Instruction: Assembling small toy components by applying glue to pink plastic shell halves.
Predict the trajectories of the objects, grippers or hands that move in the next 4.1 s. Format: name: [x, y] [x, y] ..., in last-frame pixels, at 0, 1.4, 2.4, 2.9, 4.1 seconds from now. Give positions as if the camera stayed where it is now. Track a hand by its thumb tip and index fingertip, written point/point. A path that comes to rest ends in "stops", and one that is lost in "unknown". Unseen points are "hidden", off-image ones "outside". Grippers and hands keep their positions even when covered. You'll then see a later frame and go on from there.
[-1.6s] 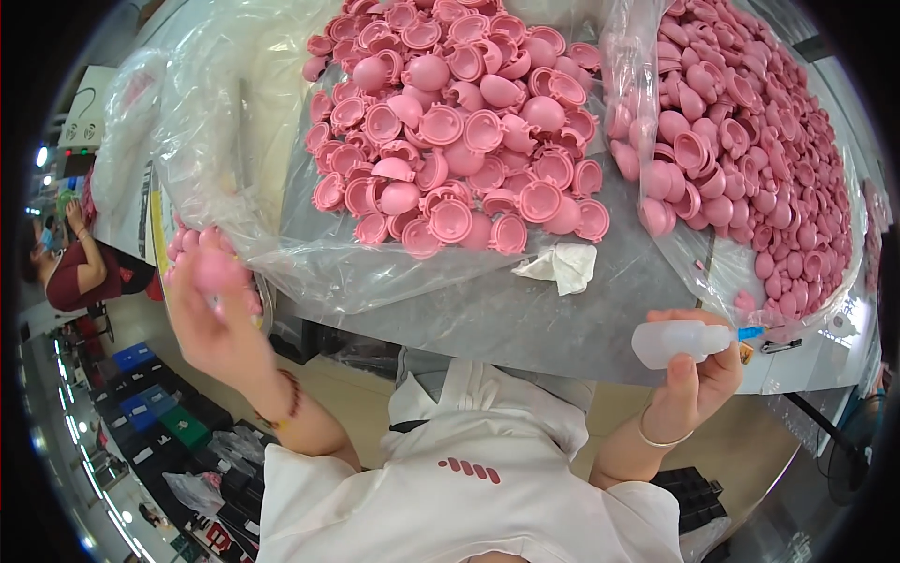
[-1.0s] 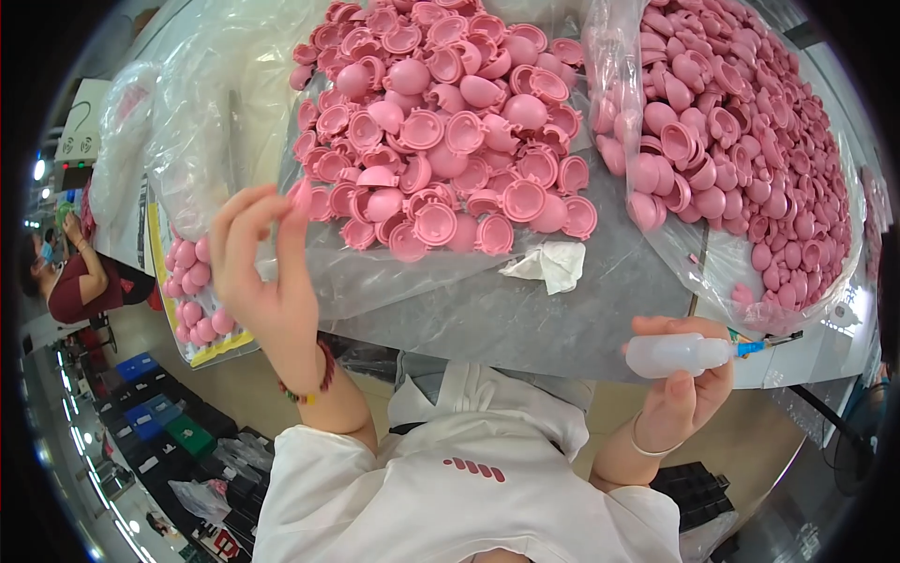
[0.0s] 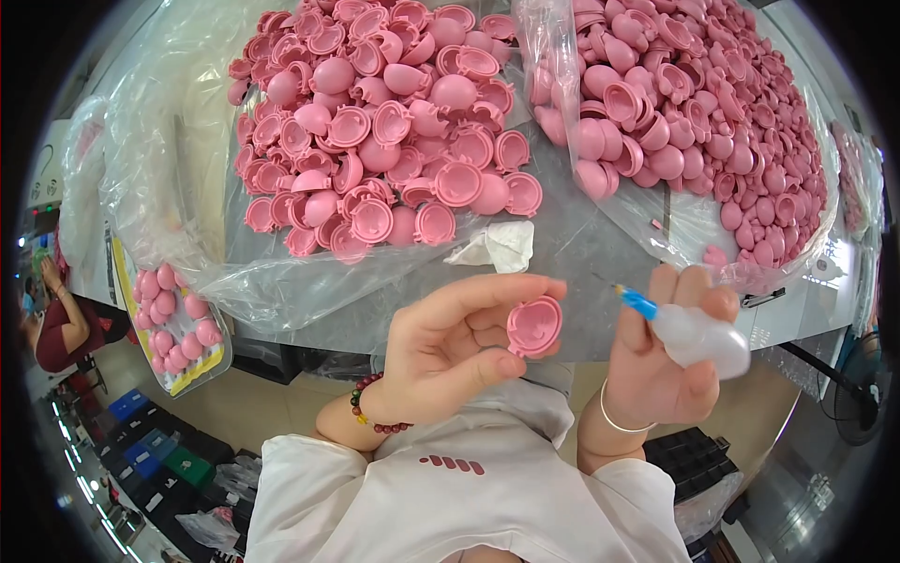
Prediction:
glue bottle with blue nozzle: [693, 335] [655, 401] [578, 243] stops
pink grooved shell half: [534, 325] [531, 331] [504, 343] [517, 340] [546, 344]
pink domed shell half: hidden hidden [691, 184] [693, 288] [555, 354]
left hand: [517, 368]/[532, 289] [518, 369]/[516, 305] [465, 384]/[495, 290] [481, 368]/[516, 286] [537, 397]/[541, 320]
right hand: [703, 373]/[712, 272] [650, 495]/[650, 342] [694, 195]/[711, 170] [681, 289]/[684, 267] [543, 378]/[566, 365]

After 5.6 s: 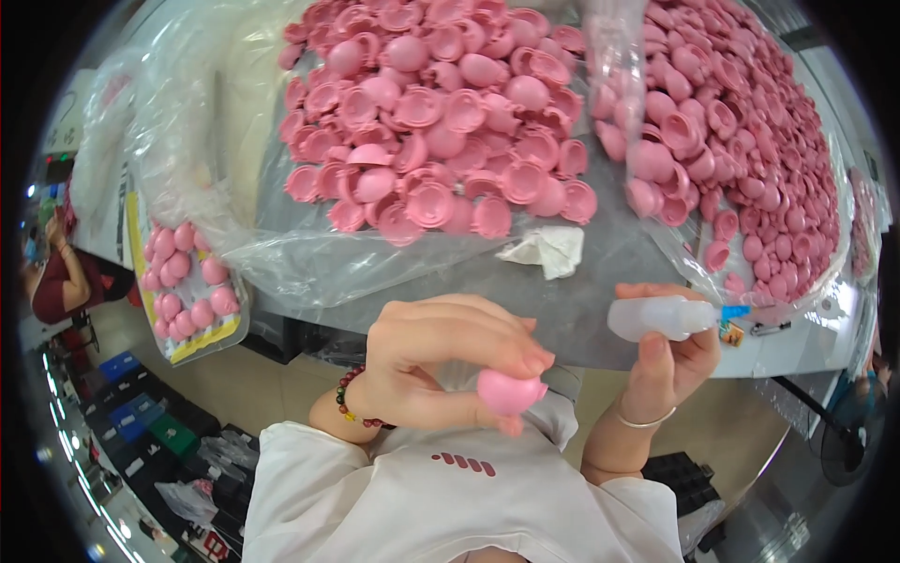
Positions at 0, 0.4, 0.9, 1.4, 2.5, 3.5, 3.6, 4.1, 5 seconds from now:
glue bottle with blue nozzle: [665, 318] [679, 316] [678, 344] [689, 373] [679, 418] [687, 417] [717, 373] [620, 251] [620, 251]
pink grooved shell half: [333, 180] [333, 180] [339, 181] [513, 310] [586, 334] [573, 328] [569, 326] [578, 360] [587, 351]
pink domed shell half: [717, 255] [717, 255] [717, 255] [717, 255] [717, 255] [717, 255] [717, 255] [717, 255] [642, 356]
left hand: [508, 434]/[518, 360] [195, 268]/[186, 250] [357, 196]/[339, 167] [497, 305]/[484, 228] [570, 378]/[575, 298] [559, 360]/[573, 316] [557, 352]/[567, 318] [537, 383]/[573, 313] [563, 383]/[583, 313]
right hand: [647, 339]/[663, 299] [673, 333]/[682, 286] [666, 367]/[681, 308] [683, 404]/[656, 333] [662, 505]/[663, 376] [674, 495]/[692, 370] [697, 439]/[728, 340] [695, 285]/[748, 267] [623, 367]/[651, 339]

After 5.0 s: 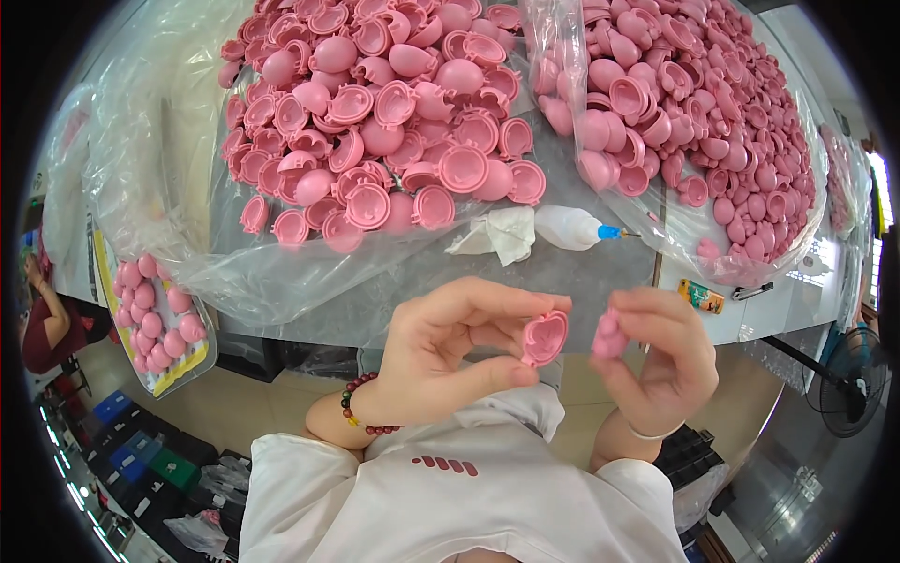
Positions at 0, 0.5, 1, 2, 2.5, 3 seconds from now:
glue bottle with blue nozzle: [571, 228] [571, 228] [571, 228] [623, 304] [633, 299] [641, 315]
pink grooved shell half: [544, 338] [553, 342] [514, 351] [485, 363] [155, 286] hidden
pink domed shell half: [609, 335] [566, 341] [522, 358] [484, 371] [159, 290] hidden
left hand: [524, 375]/[535, 298] [543, 387]/[553, 312] [525, 413]/[526, 326] [462, 416]/[508, 333] [169, 297]/[149, 272] [200, 240]/[190, 228]
right hand: [592, 349]/[616, 316] [552, 354]/[574, 337] [586, 277]/[628, 230] [597, 320]/[618, 284] [617, 317]/[633, 274] [628, 331]/[642, 287]

